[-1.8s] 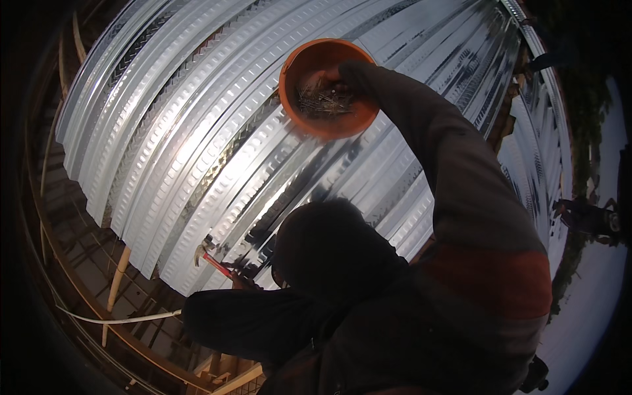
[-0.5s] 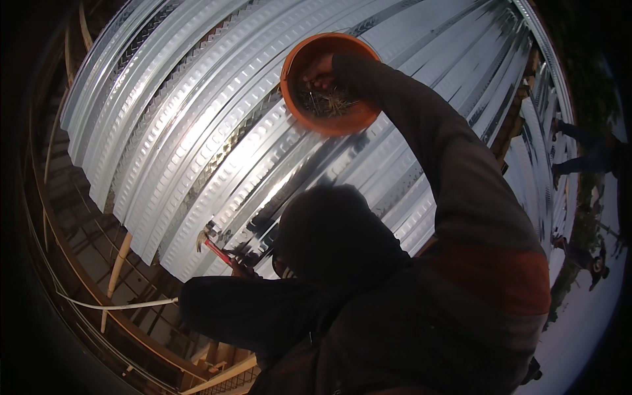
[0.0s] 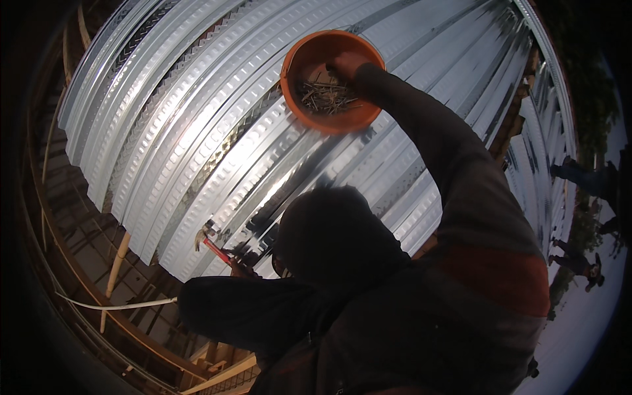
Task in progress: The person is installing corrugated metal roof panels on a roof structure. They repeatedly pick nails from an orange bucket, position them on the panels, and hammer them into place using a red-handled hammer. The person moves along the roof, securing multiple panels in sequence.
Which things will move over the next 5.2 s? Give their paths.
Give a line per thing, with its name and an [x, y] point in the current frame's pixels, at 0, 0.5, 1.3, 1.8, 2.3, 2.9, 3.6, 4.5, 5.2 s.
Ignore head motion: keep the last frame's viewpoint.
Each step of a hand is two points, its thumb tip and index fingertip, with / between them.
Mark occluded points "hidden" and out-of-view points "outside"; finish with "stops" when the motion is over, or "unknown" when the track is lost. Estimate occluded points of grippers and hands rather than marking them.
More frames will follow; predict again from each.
red-handled claw hammer: [215, 250] [216, 247] [215, 246] [214, 244] [218, 235] [227, 298] outside [296, 256] [549, 119]
left hand: [230, 258]/[246, 259] [229, 257]/[245, 266] [229, 255]/[245, 263] [229, 254]/[244, 264] [238, 247]/[254, 256] [245, 310]/[261, 322] outside [324, 276]/[318, 304] outside/[473, 18]
right hand: [333, 73]/[329, 69] [328, 78]/[321, 75] [338, 73]/[333, 65] [326, 63]/[323, 62] [332, 62]/[331, 61] [376, 77]/[370, 69] [486, 251]/[479, 242] [584, 170]/[579, 166] [535, 12]/[530, 9]

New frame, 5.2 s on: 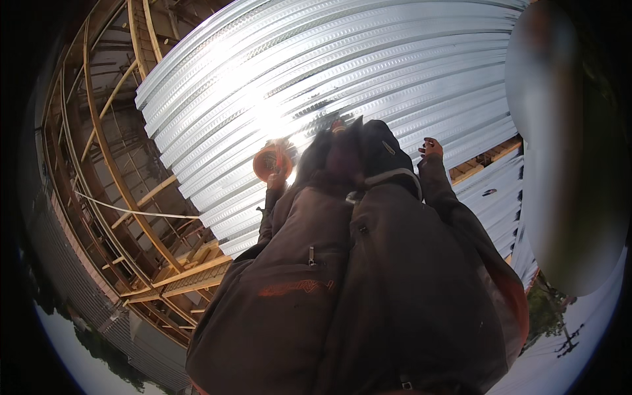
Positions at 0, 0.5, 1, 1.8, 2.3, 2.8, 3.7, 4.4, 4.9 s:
red-handled claw hammer: [267, 212] [298, 189] [335, 173] [376, 208] [367, 163] [378, 174] [337, 68] [338, 71] [336, 78]
steel nail: hidden hidden hidden hidden hidden hidden [371, 39] [341, 16] [330, 63]
left hand: [287, 168]/[288, 177] [311, 181]/[318, 192] [346, 178]/[356, 189] [379, 204]/[388, 208] [380, 163]/[389, 170] [390, 169]/[401, 171] [350, 65]/[345, 69] [348, 72]/[339, 75] [351, 77]/[346, 81]
right hand: [425, 141]/[424, 138] [441, 79]/[438, 77] [397, 23]/[391, 23] [416, 46]/[411, 47] [373, 57]/[374, 62] [394, 70]/[396, 74] [368, 37]/[370, 41] [342, 14]/[336, 14] [329, 63]/[326, 63]

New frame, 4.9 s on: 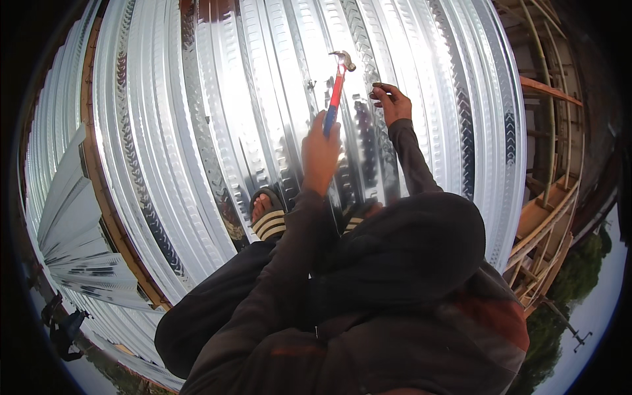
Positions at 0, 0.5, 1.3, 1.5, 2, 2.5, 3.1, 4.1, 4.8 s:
red-handled claw hammer: [338, 88] [283, 90] [327, 96] [325, 98] [319, 101] [334, 100] [327, 101] [314, 89] [298, 84]
steel nail: [375, 93] [326, 79] [332, 72] [331, 74] [331, 82] [338, 77] [332, 81] stops
left hand: [336, 123]/[326, 113] [296, 128]/[293, 127] [336, 131]/[330, 136] [335, 132]/[329, 136] [334, 136]/[327, 139] [342, 136]/[334, 139] [337, 133]/[331, 141] [334, 125]/[328, 130] [329, 117]/[320, 122]
right hand: [376, 90]/[375, 86] [329, 75]/[328, 73] [337, 72]/[326, 73] [336, 75]/[327, 75] [338, 80]/[331, 79] [346, 78]/[332, 78] [340, 78]/[330, 80] stops

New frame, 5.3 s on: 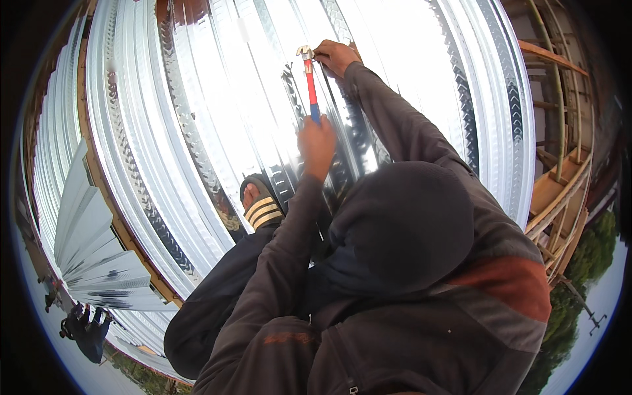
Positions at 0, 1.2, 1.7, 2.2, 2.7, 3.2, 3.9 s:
red-handled claw hammer: [311, 85] [315, 78] [290, 56] [247, 31] [218, 78] [304, 79] [301, 70]
left hand: [322, 114]/[314, 120] [324, 109]/[317, 116] [316, 88]/[313, 99] [298, 66]/[299, 74] [285, 64]/[294, 74] [317, 108]/[304, 118] [317, 92]/[302, 99]
right hand: [319, 56]/[313, 54] [402, 112]/[404, 100] [401, 113]/[403, 99] stops

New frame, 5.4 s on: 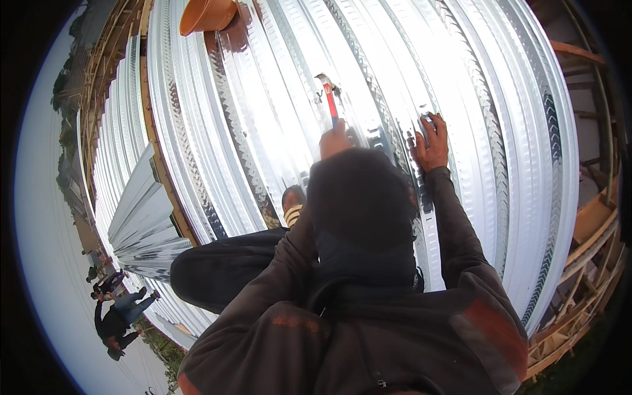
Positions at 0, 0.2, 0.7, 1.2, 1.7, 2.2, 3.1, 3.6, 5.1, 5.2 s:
red-handled claw hammer: [331, 103] [284, 24] [231, 59] [264, 63] [240, 79] stops
orange bucket of nails: [207, 14] [207, 14] [207, 14] [211, 4] [216, 37] [220, 36] [218, 35] [220, 36] [226, 28] [228, 30]
left hand: [345, 115]/[348, 132] [292, 56]/[283, 73] [240, 76]/[232, 85] [266, 79]/[260, 84] [221, 33]/[225, 31] [244, 46]/[250, 40] [226, 37]/[231, 27] [235, 49]/[241, 30] [246, 37]/[246, 33] [236, 37]/[232, 36]
right hand: [424, 134]/[428, 120] [419, 129]/[425, 120] [313, 30]/[314, 19] [233, 1]/[239, 2] [246, 24]/[248, 23] [248, 26]/[251, 25] [242, 25]/[246, 24] [244, 26]/[247, 24] [253, 35]/[255, 33] [253, 39]/[256, 37]

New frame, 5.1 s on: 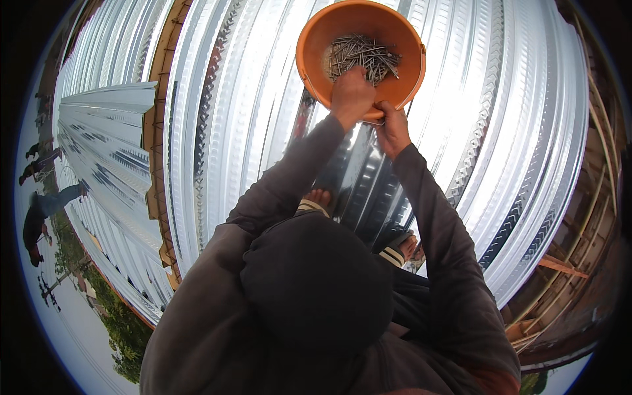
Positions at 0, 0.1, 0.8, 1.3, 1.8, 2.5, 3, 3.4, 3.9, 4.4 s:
orange bucket of nails: [360, 60] [359, 64] [356, 72] [358, 73] [355, 73] [355, 74] [357, 73] [360, 76] [347, 71] [355, 60]
left hand: [365, 85]/[365, 74] [351, 67]/[345, 53] [365, 119]/[371, 100] [349, 71]/[353, 58] [349, 84]/[350, 58] [332, 118]/[347, 107] [345, 125]/[350, 120] [344, 119]/[346, 116] [334, 66]/[332, 65] [329, 11]/[335, 16]
right hand: [379, 103]/[378, 93] [375, 108]/[375, 98] [369, 118]/[370, 107] [371, 115]/[370, 107] [369, 114]/[370, 108] [370, 115]/[369, 109] [370, 114]/[370, 107] [372, 115]/[373, 106] [362, 113]/[361, 104] [368, 99]/[366, 95]

